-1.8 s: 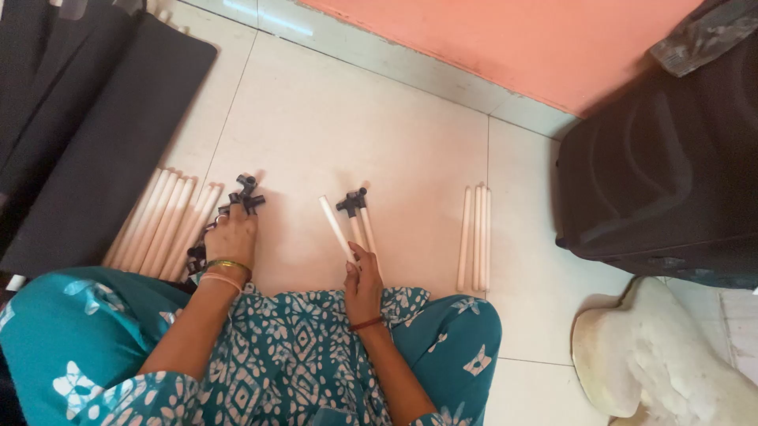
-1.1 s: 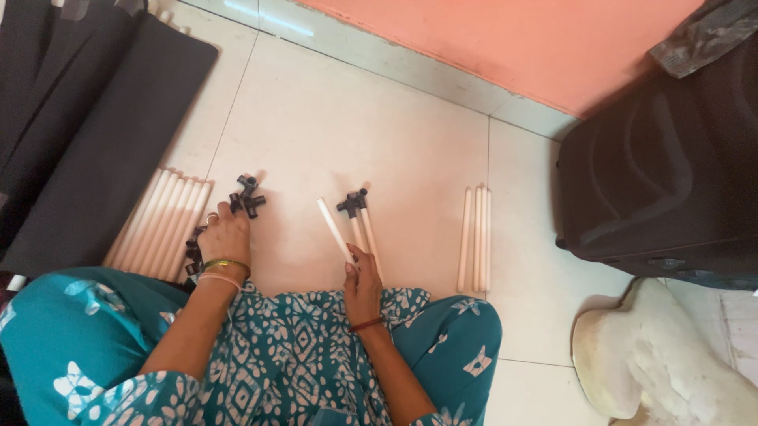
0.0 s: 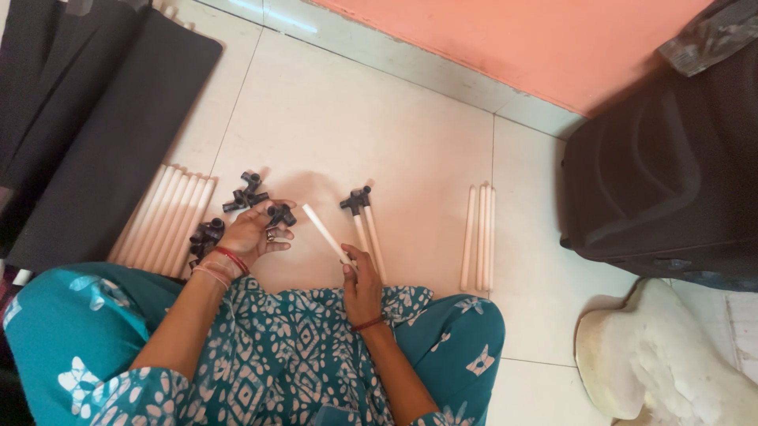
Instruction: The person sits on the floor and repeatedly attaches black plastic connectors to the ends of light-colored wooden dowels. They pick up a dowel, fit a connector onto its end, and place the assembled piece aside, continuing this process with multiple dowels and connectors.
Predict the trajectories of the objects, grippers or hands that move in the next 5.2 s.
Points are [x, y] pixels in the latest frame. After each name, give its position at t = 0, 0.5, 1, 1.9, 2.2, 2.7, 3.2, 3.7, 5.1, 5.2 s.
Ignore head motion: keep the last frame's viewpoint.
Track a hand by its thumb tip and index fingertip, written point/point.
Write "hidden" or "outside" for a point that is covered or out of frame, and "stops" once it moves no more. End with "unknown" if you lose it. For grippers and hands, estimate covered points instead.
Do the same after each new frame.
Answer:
light wooden dowel: [327, 235] [328, 237] [328, 239] [315, 243] [310, 245] [316, 247] [316, 253] [320, 261] [342, 235] [344, 234]
black plastic connector: [281, 215] [286, 230] [292, 234] [272, 212] [269, 211] [277, 215] [277, 220] [287, 230] [319, 197] [323, 197]
left hand: [275, 207]/[293, 207] [282, 209]/[296, 224] [284, 212]/[296, 228] [262, 196]/[271, 197] [258, 198]/[269, 195] [266, 202]/[284, 194] [269, 201]/[294, 215] [281, 210]/[304, 225] [263, 205]/[264, 193] [237, 200]/[236, 189]
right hand: [348, 261]/[344, 246] [347, 261]/[343, 247] [347, 262]/[343, 247] [341, 267]/[336, 252] [339, 267]/[331, 252] [344, 269]/[334, 253] [335, 269]/[334, 255] [338, 277]/[333, 268] [356, 262]/[354, 248] [359, 261]/[357, 245]

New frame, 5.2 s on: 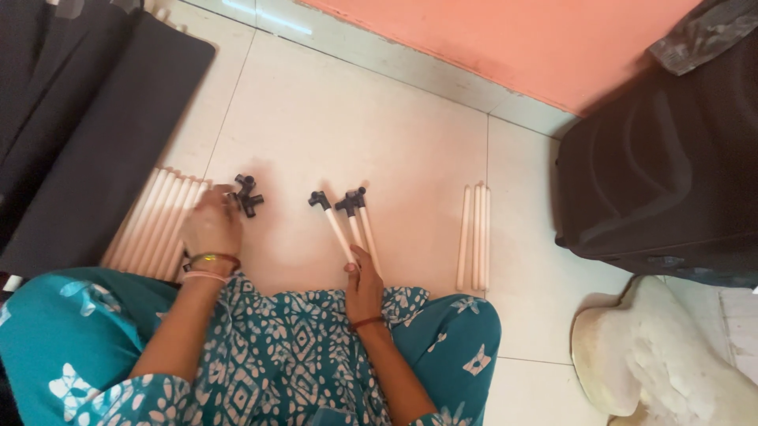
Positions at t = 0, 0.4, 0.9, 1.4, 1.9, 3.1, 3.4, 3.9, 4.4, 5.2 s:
black plastic connector: [319, 199] [319, 205] [319, 207] [309, 212] [313, 208] [323, 198] stops
light wooden dowel: [180, 226] [180, 226] [188, 223] [191, 223] [187, 210] [314, 242] [331, 235] [347, 230] [346, 231] [337, 230]
black plastic connector: [235, 200] [235, 200] [235, 200] [235, 200] [235, 200] [235, 200] [235, 200] [227, 200] [237, 209] [269, 199]
left hand: [233, 203]/[232, 192] [203, 217]/[202, 213] [197, 221]/[188, 209] [201, 221]/[185, 214] [201, 198]/[196, 181] [325, 253]/[317, 230] [272, 235]/[261, 217] [239, 221]/[241, 195] [241, 210]/[239, 205] [258, 203]/[269, 191]
right hand: [355, 263]/[353, 247] [353, 268]/[358, 253] [355, 269]/[358, 259] [352, 272]/[351, 262] [352, 269]/[357, 260] [324, 275]/[326, 272] [344, 264]/[342, 265] [355, 258]/[353, 260] [353, 258]/[350, 259] [348, 260]/[344, 259]

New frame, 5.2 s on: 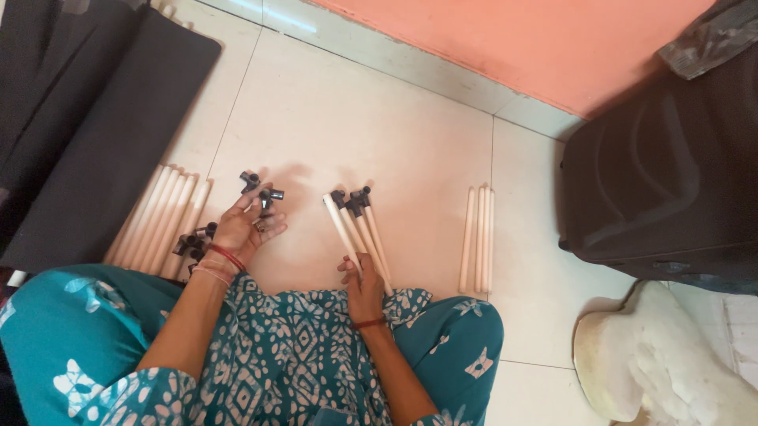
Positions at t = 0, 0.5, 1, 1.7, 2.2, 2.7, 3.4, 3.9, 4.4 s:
light wooden dowel: [342, 231] [340, 232] [339, 232] [338, 232] [337, 232] [334, 234] [317, 245] stops
black plastic connector: [271, 198] [285, 205] [283, 203] [288, 205] [291, 208] [283, 204] [276, 209] [278, 211] [283, 204]
left hand: [259, 201]/[270, 190] [271, 202]/[284, 198] [270, 203]/[283, 201] [281, 214]/[288, 200] [288, 218]/[287, 199] [267, 203]/[276, 196] [264, 206]/[276, 203] [266, 203]/[279, 208] [275, 203]/[278, 196]

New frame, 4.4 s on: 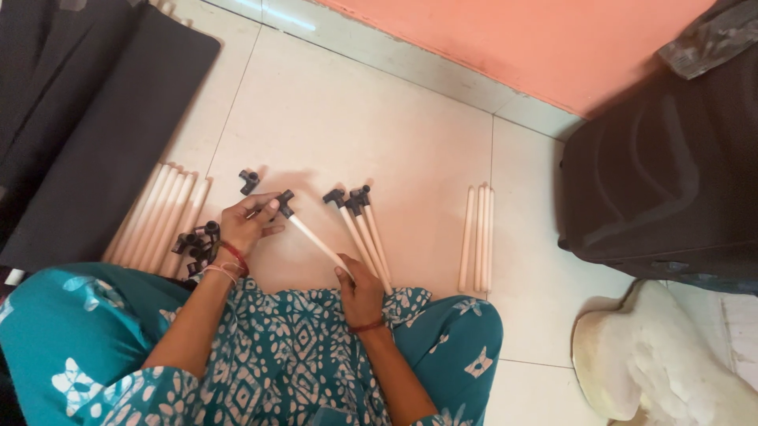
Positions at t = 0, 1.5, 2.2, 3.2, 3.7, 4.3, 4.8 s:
light wooden dowel: [320, 243] [313, 251] [339, 236] stops
black plastic connector: [284, 204] [277, 217] [317, 201] stops
light wooden dowel: [192, 222] [192, 222] [192, 222] [194, 221] [208, 228] [241, 184] [310, 245]
left hand: [276, 202]/[279, 195] [282, 206]/[286, 206] [234, 202]/[233, 193] [215, 222]/[207, 211] [211, 224]/[203, 212] [253, 187]/[236, 173] [311, 247]/[309, 227]
right hand: [338, 266]/[340, 255] [335, 272]/[329, 271] [356, 261]/[355, 251] [358, 268]/[359, 256] [356, 270]/[352, 257] [349, 264]/[347, 254] [324, 277]/[326, 263]

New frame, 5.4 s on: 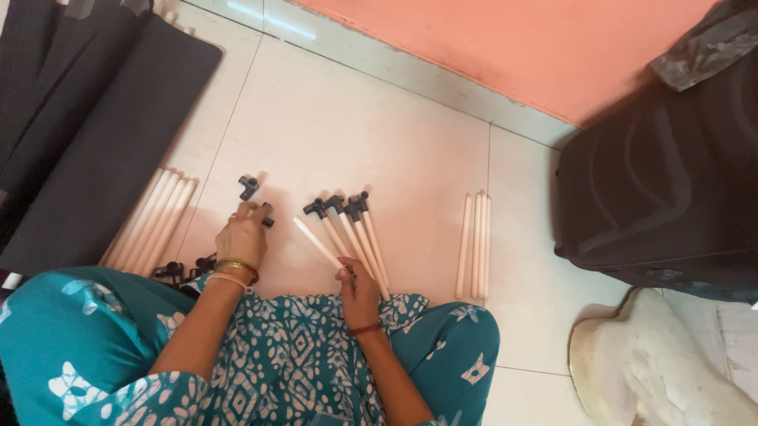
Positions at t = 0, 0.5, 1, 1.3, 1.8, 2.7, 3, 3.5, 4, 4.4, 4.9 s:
black plastic connector: [265, 215] [266, 207] [283, 206] [287, 207] [286, 211] [279, 210] [277, 211] [275, 212] [279, 211] [284, 215] [278, 219]
left hand: [259, 227]/[269, 210] [275, 214]/[263, 210] [273, 207]/[277, 194] [282, 213]/[284, 196] [281, 214]/[288, 198] [270, 202]/[289, 204] [269, 203]/[287, 207] [268, 203]/[285, 209] [273, 204]/[288, 209] [281, 210]/[291, 203] [267, 198]/[283, 202]

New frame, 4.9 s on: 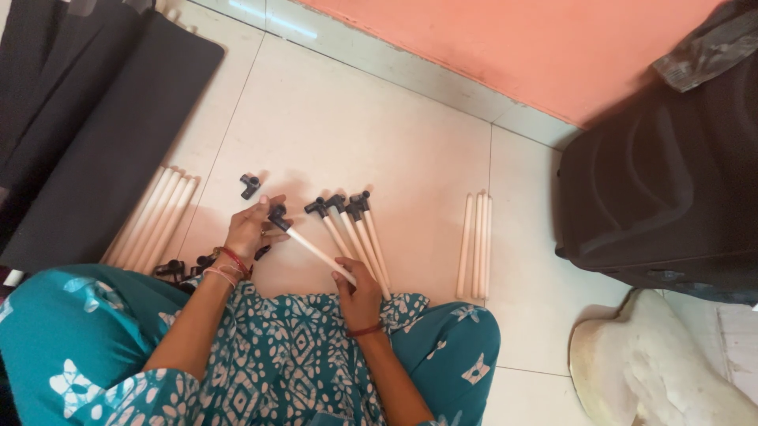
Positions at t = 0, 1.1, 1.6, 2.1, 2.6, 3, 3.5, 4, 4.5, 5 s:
light wooden dowel: [319, 253] [316, 255] [316, 261] [318, 257] [315, 256] [315, 258] [318, 259] [321, 254] [339, 246] [334, 251]
black plastic connector: [278, 218] [281, 225] [289, 229] [283, 225] [284, 226] [289, 223] [285, 218] [292, 213] [308, 209] [300, 214]
left hand: [268, 197]/[284, 201] [278, 207]/[288, 208] [288, 218]/[297, 211] [283, 211]/[287, 206] [284, 213]/[293, 214] [287, 216]/[294, 205] [275, 204]/[286, 196] [282, 209]/[287, 197] [247, 207]/[244, 197] [235, 210]/[236, 201]
right hand: [337, 272]/[340, 260] [335, 271]/[336, 261] [334, 279]/[326, 285] [335, 276]/[337, 272] [335, 275]/[336, 279] [336, 278]/[329, 287] [329, 277]/[329, 281] [334, 273]/[335, 277] [351, 267]/[356, 259] [346, 274]/[353, 264]

